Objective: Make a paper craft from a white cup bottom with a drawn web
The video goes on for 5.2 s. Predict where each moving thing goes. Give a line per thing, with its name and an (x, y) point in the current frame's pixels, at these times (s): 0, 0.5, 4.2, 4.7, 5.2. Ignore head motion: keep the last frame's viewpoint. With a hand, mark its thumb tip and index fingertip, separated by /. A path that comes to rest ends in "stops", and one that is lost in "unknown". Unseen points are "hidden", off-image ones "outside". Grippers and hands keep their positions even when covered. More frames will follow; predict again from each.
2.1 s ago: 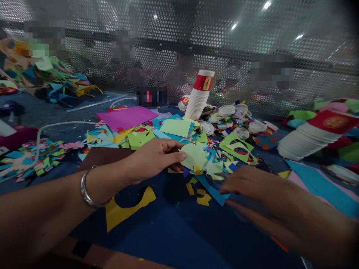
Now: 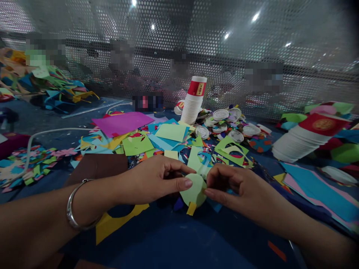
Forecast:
light green paper circle: (194, 191) (198, 199) (192, 165) (194, 175) (201, 183)
dark blue hot glue gun: (292, 197) (292, 197) hidden (300, 179) (245, 165)
small yellow paper strip: (205, 191) (214, 206) hidden (193, 192) (199, 199)
left hand: (196, 183)/(198, 178) (202, 189)/(197, 186) (190, 168)/(189, 160) (194, 173)/(188, 168) (206, 181)/(197, 177)

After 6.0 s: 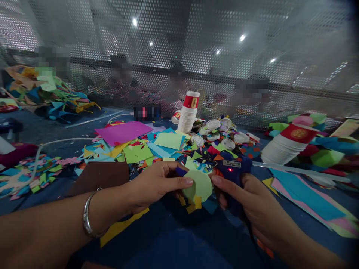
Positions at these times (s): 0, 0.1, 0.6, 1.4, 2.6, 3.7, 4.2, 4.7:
light green paper circle: (197, 186) (197, 184) (199, 182) (198, 187) (198, 189) (195, 187) (184, 167) (183, 166)
dark blue hot glue gun: (232, 172) (231, 172) (232, 172) (229, 173) (228, 174) (232, 175) (247, 177) (247, 177)
small yellow paper strip: (198, 202) (197, 200) (203, 198) (202, 202) (204, 205) (200, 203) (189, 179) (187, 177)
left hand: (201, 182)/(192, 180) (199, 180)/(192, 179) (193, 169)/(183, 173) (190, 176)/(183, 180) (190, 177)/(183, 179) (192, 182)/(185, 177) (181, 165)/(174, 163) (182, 164)/(173, 160)
right hand: (211, 173)/(222, 201) (210, 173)/(222, 202) (207, 174)/(223, 198) (204, 180)/(224, 202) (204, 179)/(223, 204) (211, 174)/(226, 206) (223, 177)/(234, 206) (224, 179)/(236, 206)

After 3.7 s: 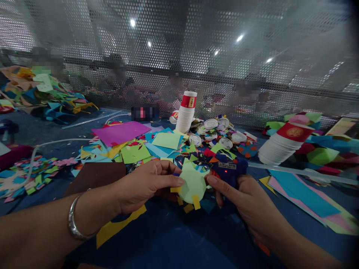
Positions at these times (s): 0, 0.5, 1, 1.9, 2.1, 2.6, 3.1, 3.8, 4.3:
light green paper circle: (192, 186) (181, 166) (180, 166) (181, 168) (181, 168) (181, 168) (180, 168) (178, 160) (179, 161)
dark blue hot glue gun: (228, 173) (241, 175) (241, 175) (241, 176) (241, 176) (241, 176) (241, 175) (248, 171) (284, 185)
small yellow paper strip: (196, 202) (185, 178) (184, 176) (185, 179) (185, 179) (185, 179) (185, 179) (182, 172) (183, 172)
left hand: (189, 181)/(181, 176) (178, 165)/(171, 162) (179, 163)/(170, 160) (178, 165)/(172, 162) (178, 166)/(171, 163) (178, 166)/(172, 161) (177, 166)/(172, 162) (175, 159)/(168, 157) (174, 158)/(169, 156)
right hand: (207, 173)/(222, 204) (220, 176)/(231, 204) (221, 178)/(232, 204) (220, 180)/(214, 181) (222, 180)/(222, 191) (223, 182)/(232, 203) (225, 182)/(236, 207) (230, 177)/(241, 198) (287, 183)/(276, 183)

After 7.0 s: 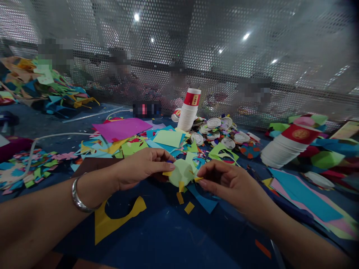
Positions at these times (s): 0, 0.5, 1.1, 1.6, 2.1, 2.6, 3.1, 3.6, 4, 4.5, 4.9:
light green paper circle: (181, 173) (180, 175) (178, 161) (178, 162) (178, 162) (177, 160) (177, 157) (174, 154) (174, 157) (177, 178) (177, 186)
small yellow paper strip: (181, 187) (180, 189) (179, 174) (180, 174) (179, 174) (179, 173) (179, 169) (176, 165) (176, 167) (171, 192) (170, 198)
small yellow paper strip: (198, 179) (200, 179) hidden hidden hidden hidden hidden hidden (190, 195) (200, 183) (195, 191)
left hand: (178, 168)/(176, 164) (179, 169)/(176, 167) (175, 156)/(171, 155) (175, 156)/(172, 154) (175, 156)/(172, 155) (174, 155)/(172, 154) (173, 152)/(170, 151) (171, 149)/(168, 147) (172, 151)/(169, 150) (178, 167)/(177, 166) (180, 174)/(180, 176)
right hand: (197, 181)/(198, 178) (199, 179)/(200, 175) (195, 202)/(192, 202) (195, 206)/(192, 208) (196, 206)/(193, 210) (195, 206)/(194, 211) (185, 202)/(179, 199) (188, 196)/(185, 201) (190, 194)/(192, 194) (201, 184)/(202, 182) (195, 190)/(198, 189)

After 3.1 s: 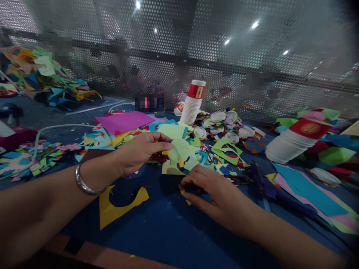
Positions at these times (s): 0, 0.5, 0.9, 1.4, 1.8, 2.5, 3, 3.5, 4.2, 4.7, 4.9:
light green paper circle: (179, 150) (177, 147) (177, 150) (179, 171) (179, 178) (179, 184) (180, 185) (180, 184) (182, 185) (188, 177) (188, 175)
small yellow paper strip: (181, 162) (178, 158) (179, 159) (173, 183) (172, 190) (171, 196) (172, 197) (172, 196) (174, 196) (179, 189) (178, 185)
small yellow paper strip: hidden hidden (193, 187) (202, 176) (197, 183) (194, 189) (193, 190) (194, 189) (195, 189) (199, 183) (199, 180)
left hand: (176, 145)/(173, 144) (173, 142)/(171, 140) (175, 144)/(172, 143) (180, 159)/(179, 159) (183, 166)/(183, 168) (184, 171)/(183, 172) (185, 172)/(184, 173) (185, 171)/(185, 172) (186, 172)/(186, 172) (182, 182)/(183, 167) (182, 178)/(181, 166)
right hand: (187, 194)/(181, 191) (191, 188)/(187, 192) (193, 186)/(194, 186) (204, 176)/(205, 174) (198, 183)/(200, 182) (195, 188)/(196, 188) (194, 189)/(195, 189) (194, 187)/(196, 187) (194, 187)/(197, 181) (199, 180)/(202, 173) (199, 177)/(201, 171)

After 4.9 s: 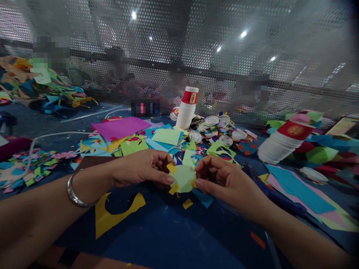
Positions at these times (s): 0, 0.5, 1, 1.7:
light green paper circle: (183, 179) (173, 145) (176, 149) (176, 150)
small yellow paper strip: (173, 189) (167, 155) (169, 159) (169, 160)
small yellow paper strip: (194, 183) (183, 147) (186, 152) (186, 152)
left hand: (177, 182)/(177, 170) (171, 148)/(165, 149) (173, 151)/(167, 151) (172, 151)/(167, 152)
right hand: (194, 181)/(196, 174) (196, 180)/(196, 181) (184, 197)/(179, 197) (184, 197)/(179, 198)

